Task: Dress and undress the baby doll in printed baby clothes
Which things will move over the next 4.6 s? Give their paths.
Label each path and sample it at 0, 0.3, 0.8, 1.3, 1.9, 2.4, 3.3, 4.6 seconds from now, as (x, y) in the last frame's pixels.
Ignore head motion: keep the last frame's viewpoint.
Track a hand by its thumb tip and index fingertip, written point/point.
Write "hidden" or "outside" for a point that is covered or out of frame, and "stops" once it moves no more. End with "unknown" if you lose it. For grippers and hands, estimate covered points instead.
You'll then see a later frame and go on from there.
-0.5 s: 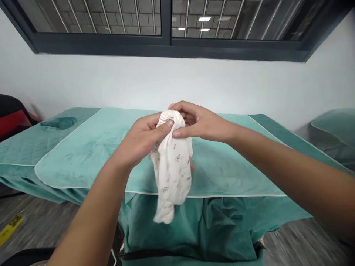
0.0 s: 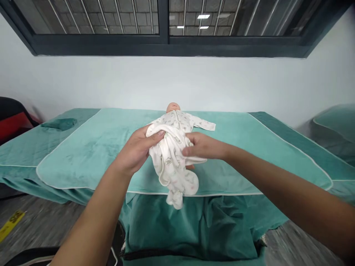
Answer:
white printed baby pants: (173, 163) (174, 175) (171, 187) (175, 180) (182, 204) (186, 181) (184, 170) (184, 158)
left hand: (169, 134)/(173, 129) (179, 147)/(185, 146) (172, 155)/(173, 155) (172, 167)/(174, 160) (186, 190)/(187, 184) (186, 161)/(189, 160) (197, 150)/(195, 148) (182, 137)/(183, 133)
right hand: (177, 154)/(174, 151) (186, 131)/(184, 133) (173, 184)/(171, 182) (180, 172)/(175, 173) (202, 207)/(186, 196) (195, 165)/(195, 167) (197, 152)/(196, 153) (194, 135)/(195, 134)

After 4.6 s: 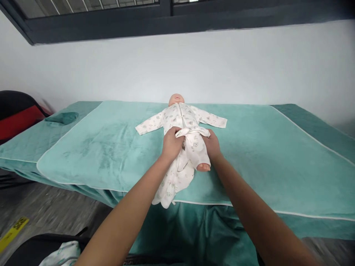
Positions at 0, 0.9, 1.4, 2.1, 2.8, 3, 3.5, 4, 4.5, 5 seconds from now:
white printed baby pants: (184, 163) (180, 162) (178, 161) (181, 153) (195, 167) (196, 169) (188, 177) (185, 168) (186, 173) (183, 168)
left hand: (182, 138)/(183, 134) (185, 141)/(184, 142) (177, 129)/(177, 131) (181, 134)/(184, 134) (180, 151)/(182, 150) (183, 167)/(180, 165) (170, 177)/(173, 179) (173, 164)/(174, 164) (174, 166)/(172, 167) (163, 161)/(162, 158)
right hand: (198, 136)/(199, 133) (187, 135)/(190, 133) (181, 146)/(175, 141) (179, 136)/(174, 134) (182, 151)/(181, 150) (185, 156)/(182, 154) (186, 160)/(187, 162) (186, 160)/(183, 158) (188, 164)/(186, 160) (182, 160)/(186, 157)

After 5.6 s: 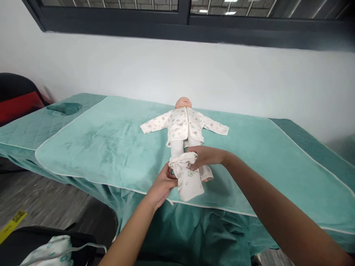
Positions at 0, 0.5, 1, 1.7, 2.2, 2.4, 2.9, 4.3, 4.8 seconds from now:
white printed baby pants: (189, 174) (187, 169) (185, 163) (186, 161) stops
white printed baby shirt: (185, 124) (185, 124) (185, 124) (185, 124) (186, 121) (187, 120) (164, 124) (161, 119) (161, 119)
left hand: (185, 184)/(181, 159) (171, 157)/(169, 153) (169, 149)/(167, 147) (169, 152)/(169, 155) (184, 140)/(181, 133) (183, 135)/(181, 133) (162, 139)/(161, 139) (173, 141)/(172, 142) (172, 143)/(170, 143)
right hand: (190, 170)/(187, 162) (185, 162)/(187, 159) (185, 147)/(185, 149) (185, 151)/(187, 147) (189, 136)/(193, 134) (190, 129)/(191, 133) (210, 142)/(211, 144) (196, 135)/(194, 125) (198, 130)/(200, 132)

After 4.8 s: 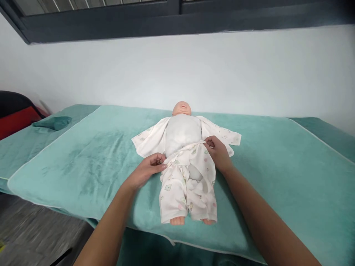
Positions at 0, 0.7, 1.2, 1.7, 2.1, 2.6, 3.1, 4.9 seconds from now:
white printed baby pants: (188, 183) (186, 182) (186, 178) (183, 174) (185, 175) (186, 178) (184, 177) (186, 164)
left hand: (169, 166)/(166, 165) (166, 161)/(163, 161) (167, 150)/(164, 151) (169, 139)/(164, 139) (169, 139)/(166, 140) (169, 141)/(162, 143) (165, 135)/(160, 140) (167, 137)/(165, 133)
right hand: (203, 144)/(205, 146) (204, 156)/(202, 152) (202, 150)/(205, 148) (202, 138)/(202, 136) (203, 137)/(202, 135) (194, 136)/(200, 139) (194, 123)/(198, 128) unknown

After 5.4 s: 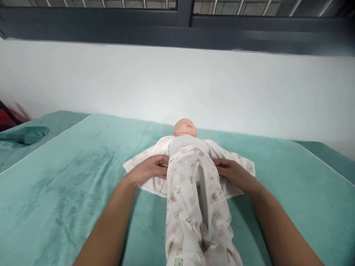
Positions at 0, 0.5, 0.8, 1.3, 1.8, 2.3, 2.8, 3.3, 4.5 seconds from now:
right hand: (212, 168)/(214, 172) (207, 165)/(212, 163) (207, 166)/(214, 160) (209, 159)/(208, 158) (209, 154)/(206, 153) (204, 146)/(201, 148) (199, 146)/(200, 148) (201, 140)/(203, 144) (205, 162)/(200, 158)

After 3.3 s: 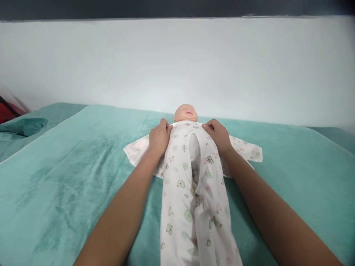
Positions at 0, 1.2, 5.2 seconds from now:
white printed baby pants: (194, 192) (206, 192) (194, 190)
left hand: (170, 126)/(169, 127) (181, 149)/(180, 146) (178, 148)/(177, 138)
right hand: (204, 126)/(206, 130) (209, 148)/(203, 144) unknown

